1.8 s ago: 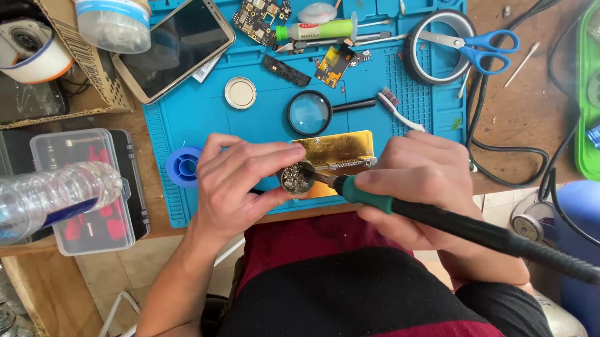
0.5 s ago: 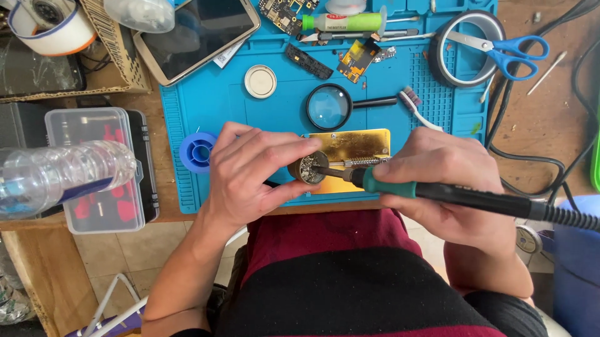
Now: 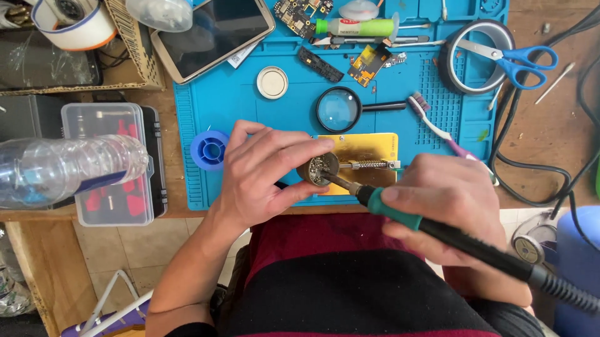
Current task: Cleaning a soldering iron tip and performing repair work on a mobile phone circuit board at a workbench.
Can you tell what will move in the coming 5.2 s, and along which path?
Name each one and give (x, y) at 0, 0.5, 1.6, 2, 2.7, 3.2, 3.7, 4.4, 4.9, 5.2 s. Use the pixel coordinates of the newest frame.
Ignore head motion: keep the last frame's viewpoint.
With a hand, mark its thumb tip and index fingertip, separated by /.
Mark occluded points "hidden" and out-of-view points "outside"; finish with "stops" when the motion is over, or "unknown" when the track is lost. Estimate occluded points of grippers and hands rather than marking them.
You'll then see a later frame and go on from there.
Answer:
soldering iron with green grip: (431, 227) (427, 236) (433, 194) (412, 250) (431, 201) (428, 210) (432, 238) (462, 199) (506, 171) (497, 172)
small round tin of metal wool tip cleaner: (320, 168) (315, 171) (313, 176) (322, 173) (310, 186) (305, 187) (310, 192) (325, 194) (311, 179) (325, 184)
left hand: (329, 186)/(326, 141) (321, 192)/(325, 143) (314, 201)/(326, 151) (330, 194)/(335, 145) (310, 213)/(325, 161) (303, 215)/(320, 161) (292, 212)/(334, 170) (312, 213)/(348, 171) (305, 208)/(320, 154) (333, 207)/(332, 156)
right hand: (390, 229)/(379, 196) (384, 238)/(378, 204) (384, 202)/(370, 174) (366, 244)/(362, 209) (387, 211)/(371, 184) (384, 218)/(371, 196) (395, 244)/(392, 217) (447, 213)/(429, 183) (524, 184)/(490, 164) (503, 191)/(468, 160)

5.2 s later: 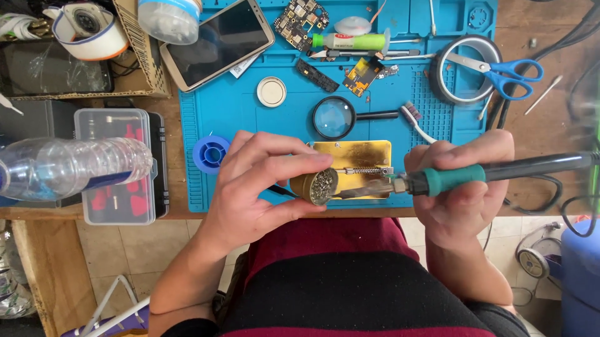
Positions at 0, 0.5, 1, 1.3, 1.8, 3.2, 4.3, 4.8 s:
soldering iron with green grip: (473, 174) (463, 171) (447, 165) (477, 159) (453, 163) (421, 209) (456, 183) (437, 203)
small round tin of metal wool tip cleaner: (316, 185) (318, 181) (316, 176) (287, 142) (291, 155) (319, 182) (302, 170) (309, 175)
left hand: (324, 208)/(322, 159) (328, 192)/(327, 164) (326, 184)/(323, 161) (304, 155)/(286, 127) (301, 172)/(289, 138) (325, 199)/(318, 164) (309, 184)/(301, 151) (316, 193)/(310, 157)
right hand: (477, 191)/(449, 164) (449, 178)/(436, 159) (424, 172)/(414, 155) (476, 165)/(454, 151) (440, 170)/(433, 152) (376, 206)/(366, 186) (437, 189)/(435, 171) (404, 199)/(406, 182)

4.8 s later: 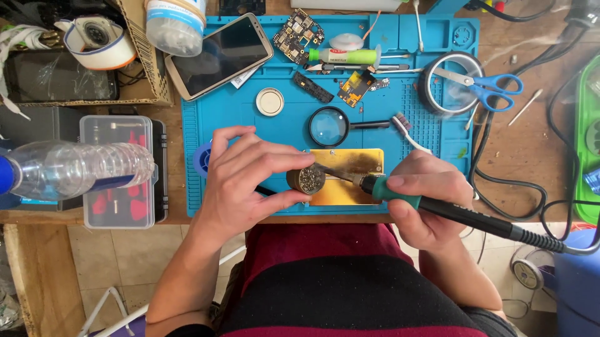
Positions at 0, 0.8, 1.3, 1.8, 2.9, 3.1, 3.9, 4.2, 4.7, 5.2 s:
soldering iron with green grip: (427, 204) (417, 206) (410, 225) (443, 211) (431, 218) (437, 217) (426, 225) (414, 216) (416, 207) (439, 188)
small round tin of metal wool tip cleaner: (307, 179) (313, 179) (319, 187) (317, 178) (322, 180) (324, 181) (326, 181) (325, 180) (324, 179) (317, 168)
left hand: (314, 196)/(307, 161) (317, 194)/(314, 163) (322, 205)/(321, 169) (320, 197)/(316, 161) (326, 195)/(321, 164) (329, 196)/(321, 163) (329, 201)/(326, 164) (328, 200)/(325, 164) (328, 199)/(326, 163) (325, 183)/(315, 153)
right hand: (397, 201)/(398, 185) (384, 206)/(385, 183) (377, 222)/(375, 197) (415, 212)/(412, 188) (400, 217)/(400, 198) (410, 219)/(407, 196) (393, 226)/(384, 199) (376, 214)/(370, 191) (377, 205)/(371, 181) (420, 189)/(420, 172)

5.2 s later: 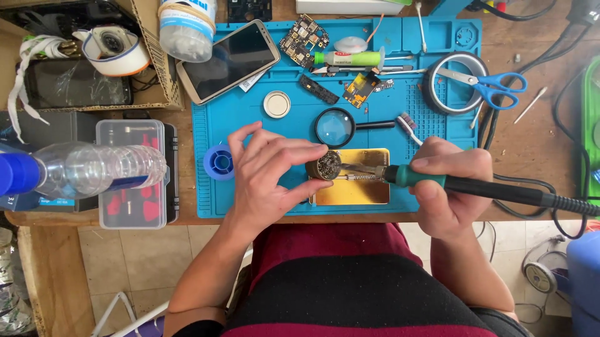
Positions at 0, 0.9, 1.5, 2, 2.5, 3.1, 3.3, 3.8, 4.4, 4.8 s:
soldering iron with green grip: (445, 183) (437, 179) (432, 172) (433, 175) (481, 148) (481, 152) (457, 162) (445, 160) (435, 168) (442, 178)
small round tin of metal wool tip cleaner: (324, 166) (327, 166) (330, 168) (324, 164) (287, 141) (269, 133) (298, 157) (312, 165) stops
left hand: (333, 180)/(321, 151) (338, 180)/(327, 152) (340, 182)/(328, 156) (336, 178)/(322, 151) (297, 157)/(279, 126) (279, 147)/(267, 108) (309, 169)/(289, 134) (323, 173)/(308, 145) (320, 182)/(299, 131) (315, 180)/(296, 129)
right hand: (426, 184)/(426, 168) (408, 180)/(408, 165) (400, 176)/(400, 161) (401, 175)/(399, 160) (483, 146)/(463, 138) (481, 152)/(465, 144) (450, 164)/(442, 152) (432, 159)/(426, 147) (419, 174)/(413, 160) (421, 181)/(421, 166)

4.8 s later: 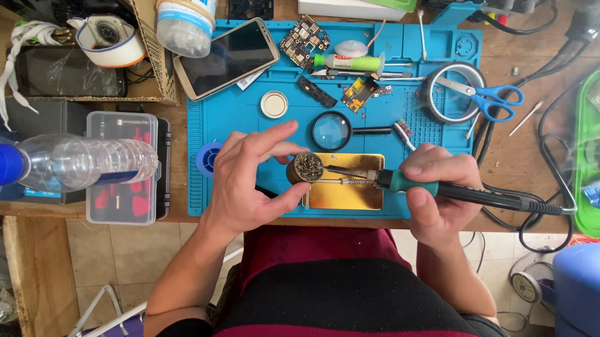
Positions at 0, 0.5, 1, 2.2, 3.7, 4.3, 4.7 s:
soldering iron with green grip: (436, 188) (431, 195) (428, 196) (458, 159) (511, 177) (498, 173) (502, 174)
small round tin of metal wool tip cleaner: (305, 168) (307, 169) (307, 170) (261, 126) stops
black magnifying glass: (332, 131) (332, 131) (332, 131) (332, 131) (332, 131) (356, 128) (324, 125)
left hand: (309, 183)/(293, 130) (313, 182)/(297, 133) (313, 183)/(298, 132) (268, 138)/(264, 103) (362, 149)/(365, 114) (378, 132)/(395, 118) (334, 116)/(340, 116)
right hand: (416, 190)/(416, 174) (408, 197)/(406, 184) (403, 197)/(403, 185) (454, 155)/(438, 143) (515, 199)/(522, 174) (504, 198)/(505, 170) (508, 192)/(508, 169)

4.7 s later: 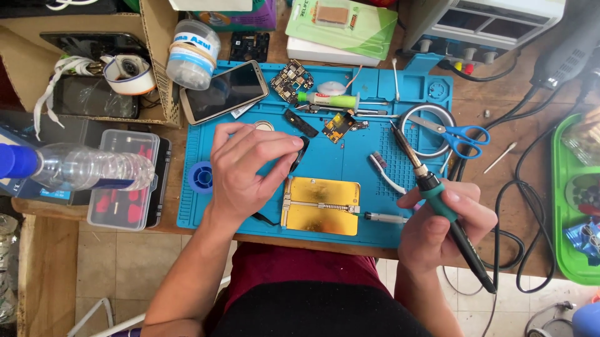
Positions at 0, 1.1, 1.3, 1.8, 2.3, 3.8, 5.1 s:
soldering iron with green grip: (441, 204) (432, 204) (429, 204) (425, 202) (419, 202) (401, 220) outside
black magnifying glass: (298, 153) (282, 144) (280, 155) (272, 158) (276, 138) (261, 137) (261, 137)
left hand: (295, 144)/(299, 144) (280, 144)/(260, 136) (287, 146)/(262, 139) (278, 141)/(287, 136) (266, 159)/(262, 145) (254, 160)/(254, 157) (381, 237)/(386, 231)
right hand: (442, 221)/(449, 200) (435, 219)/(437, 197) (433, 219)/(435, 198) (430, 218)/(433, 195) (421, 214)/(424, 193) (399, 234)/(395, 215) outside

